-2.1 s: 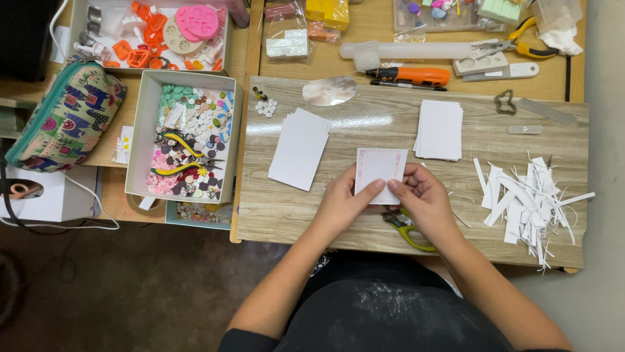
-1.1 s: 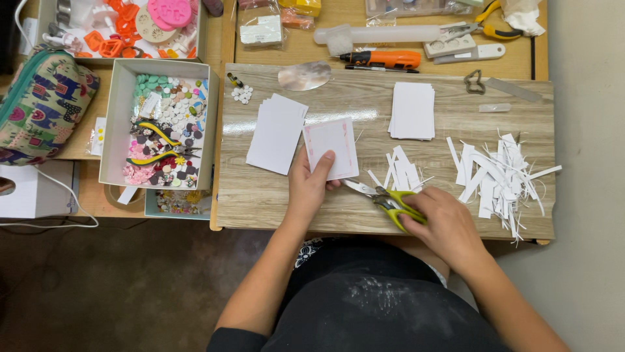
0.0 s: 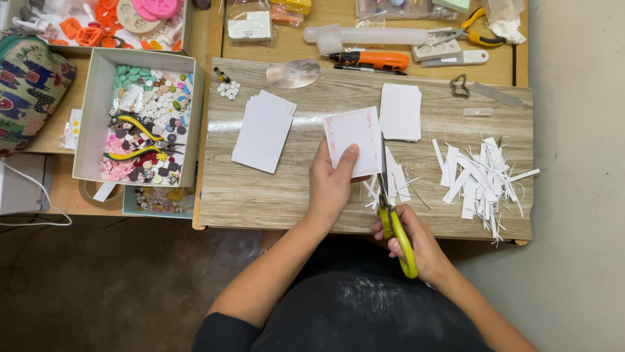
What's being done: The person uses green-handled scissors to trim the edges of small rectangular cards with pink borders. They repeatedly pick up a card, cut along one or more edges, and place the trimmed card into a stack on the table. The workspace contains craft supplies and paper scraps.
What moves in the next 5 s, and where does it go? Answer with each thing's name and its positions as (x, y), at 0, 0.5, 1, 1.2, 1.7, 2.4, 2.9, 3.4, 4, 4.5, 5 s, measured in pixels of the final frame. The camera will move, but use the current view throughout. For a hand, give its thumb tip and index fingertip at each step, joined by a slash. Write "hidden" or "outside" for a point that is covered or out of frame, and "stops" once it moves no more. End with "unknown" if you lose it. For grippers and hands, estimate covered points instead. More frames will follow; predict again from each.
green-handled scissors: (390, 210) (388, 211) (387, 211) (387, 210) (387, 211) (385, 209) (385, 208) (384, 206) (385, 206) (384, 205) (391, 196)
pink-bordered card with printed back: (353, 144) (352, 147) (350, 148) (349, 149) (349, 149) (348, 149) (350, 150) (351, 157) (355, 165) (359, 173) (353, 176)
left hand: (355, 145)/(352, 141) (354, 147)/(351, 145) (354, 149)/(349, 143) (353, 150)/(348, 144) (352, 151)/(349, 147) (351, 149)/(347, 143) (353, 151)/(348, 144) (353, 160)/(348, 152) (358, 165)/(354, 163) (362, 173)/(359, 169) (357, 178)/(352, 172)
right hand: (389, 240)/(384, 222) (387, 241)/(383, 225) (388, 243)/(384, 224) (387, 242)/(384, 225) (382, 239)/(383, 228) (380, 235)/(385, 232) (378, 236)/(386, 234) (376, 233)/(383, 232) (376, 233)/(384, 234) (375, 231)/(384, 234) (386, 218)/(389, 221)

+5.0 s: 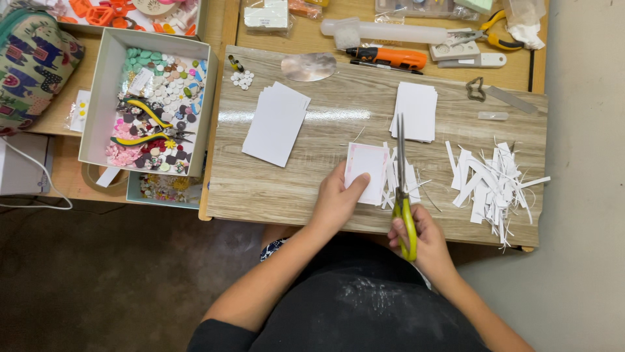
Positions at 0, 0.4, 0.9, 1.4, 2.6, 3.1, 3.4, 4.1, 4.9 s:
green-handled scissors: (402, 196) (401, 174) (423, 162) (450, 164) (391, 211) stops
pink-bordered card with printed back: (365, 174) (369, 219) (373, 203) (378, 176) (358, 143) (362, 146) stops
left hand: (370, 176)/(364, 170) (367, 223)/(370, 210) (369, 201)/(365, 188) (372, 176)/(372, 173) (356, 141)/(354, 138) (360, 147)/(357, 145) (360, 146)/(358, 146) (354, 146)/(357, 148) (354, 148)/(356, 148)
right hand: (395, 218)/(398, 221) (383, 214)/(397, 190) (391, 195)/(409, 179) (402, 173)/(417, 173) (387, 240)/(382, 221) stops

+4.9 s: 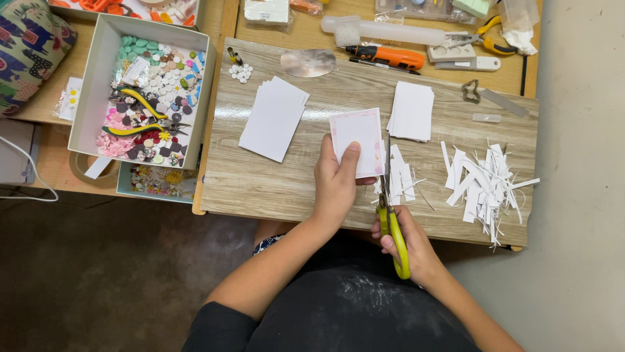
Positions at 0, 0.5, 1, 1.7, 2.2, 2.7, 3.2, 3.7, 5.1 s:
green-handled scissors: (389, 210) (388, 208) (388, 206) (388, 203) (388, 201) (389, 200) (390, 199) (398, 195) (392, 168)
pink-bordered card with printed back: (356, 144) (356, 143) (355, 143) (357, 144) (365, 163) (365, 163) (364, 165) (353, 156) (362, 191)
left hand: (353, 143)/(355, 144) (352, 143)/(353, 142) (351, 143)/(353, 142) (356, 143)/(356, 142) (363, 161)/(358, 163) (365, 163)/(362, 166) (361, 160)/(359, 165) (354, 155)/(351, 155) (362, 197)/(357, 191)
right hand: (382, 236)/(381, 220) (378, 232)/(380, 224) (379, 229)/(383, 227) (374, 231)/(383, 231) (377, 223)/(383, 223) (376, 225)/(385, 226) (378, 221)/(386, 228) (386, 216)/(390, 220) (378, 203)/(389, 189)

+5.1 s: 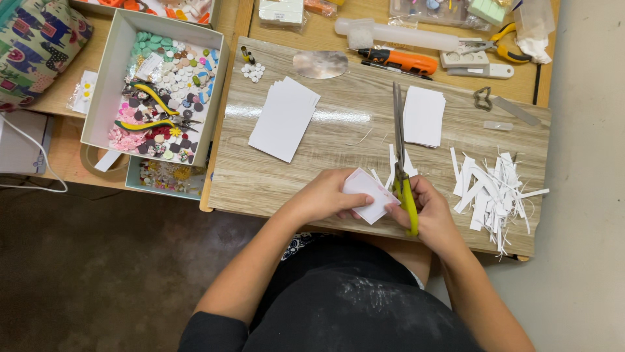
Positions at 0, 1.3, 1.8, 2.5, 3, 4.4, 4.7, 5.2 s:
green-handled scissors: (401, 173) (405, 195) (407, 210) (408, 209) (418, 198) (448, 161) (441, 157) (427, 157)
pink-bordered card with printed back: (370, 196) (359, 159) (369, 154) (371, 155) (360, 148) (379, 172) (385, 183) (386, 192)
left hand: (371, 202)/(366, 195) (368, 158)/(356, 154) (380, 150)/(370, 148) (379, 151)/(368, 150) (364, 145)/(357, 145) (376, 171)/(363, 171) (379, 182)/(368, 178) (388, 199)/(383, 188)
right hand: (385, 208)/(397, 194) (403, 227)/(396, 213) (404, 241)/(393, 221) (401, 239)/(396, 221) (412, 228)/(410, 214) (394, 190)/(419, 175) (395, 191)/(414, 177) (398, 199)/(412, 182)

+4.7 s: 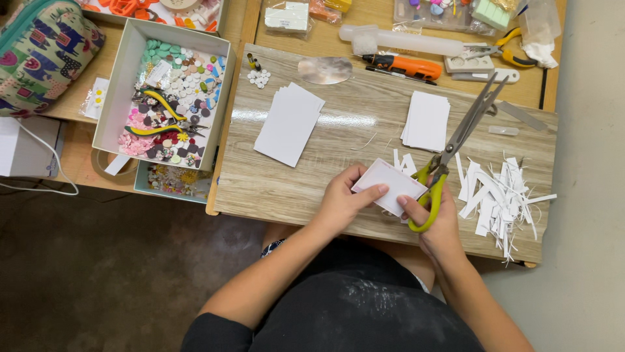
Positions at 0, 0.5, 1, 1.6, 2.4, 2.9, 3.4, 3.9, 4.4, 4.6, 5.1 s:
green-handled scissors: (445, 161) (431, 162) (423, 190) (411, 211) (412, 211) (412, 210) (409, 209) (393, 207) (378, 199) stops
pink-bordered card with printed back: (389, 188) (390, 196) (360, 151) (373, 156) (375, 161) (375, 160) (371, 161) (336, 149) (359, 162) (365, 159) (388, 192)
left hand: (383, 187)/(371, 183) (392, 204)/(387, 193) (370, 153)/(357, 150) (383, 156)/(374, 153) (384, 162)/(376, 159) (383, 161)/(375, 157) (380, 162)/(373, 157) (345, 151)/(337, 147) (361, 168)/(346, 170) (367, 165)/(358, 167) (378, 186)/(387, 178)
right hand: (399, 196)/(418, 181) (402, 203)/(416, 186) (423, 229)/(408, 207) (403, 246)/(402, 224) (401, 240)/(402, 225) (402, 239)/(403, 228) (400, 239)/(403, 225) (399, 230)/(410, 219) (393, 214)/(402, 202) (392, 217)/(399, 203) (401, 171)/(387, 166)

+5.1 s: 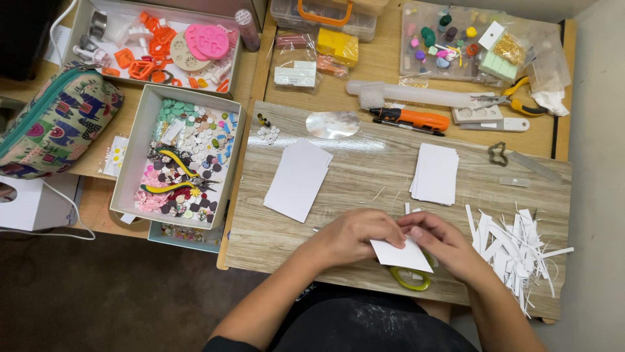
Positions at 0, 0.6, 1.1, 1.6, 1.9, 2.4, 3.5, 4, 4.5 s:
pink-bordered card with printed back: (401, 254) (394, 222) (408, 202) (443, 190) (459, 185) (477, 187) (383, 200) (337, 203) (339, 204)
plain white card: (401, 253) (393, 221) (406, 201) (437, 188) (442, 177) (439, 177) stops
plain white card: (297, 181) (297, 181) (297, 181) (297, 181) (297, 181) (297, 181) (297, 181) (299, 175) (309, 189)
left hand: (391, 251)/(400, 246) (372, 220)/(395, 190) (398, 205)/(395, 203) (434, 186)/(427, 179) (436, 176)/(432, 173) (433, 174)/(425, 167) (331, 189)/(320, 175) (308, 207)/(283, 184) (314, 216)/(292, 197)
right hand: (414, 230)/(400, 222) (404, 227)/(400, 221) (416, 211)/(417, 205) (455, 194)/(449, 194) (460, 187)/(462, 189) (481, 189)/(482, 192) (393, 208)/(394, 194) (346, 212)/(348, 194) (344, 214)/(346, 195)

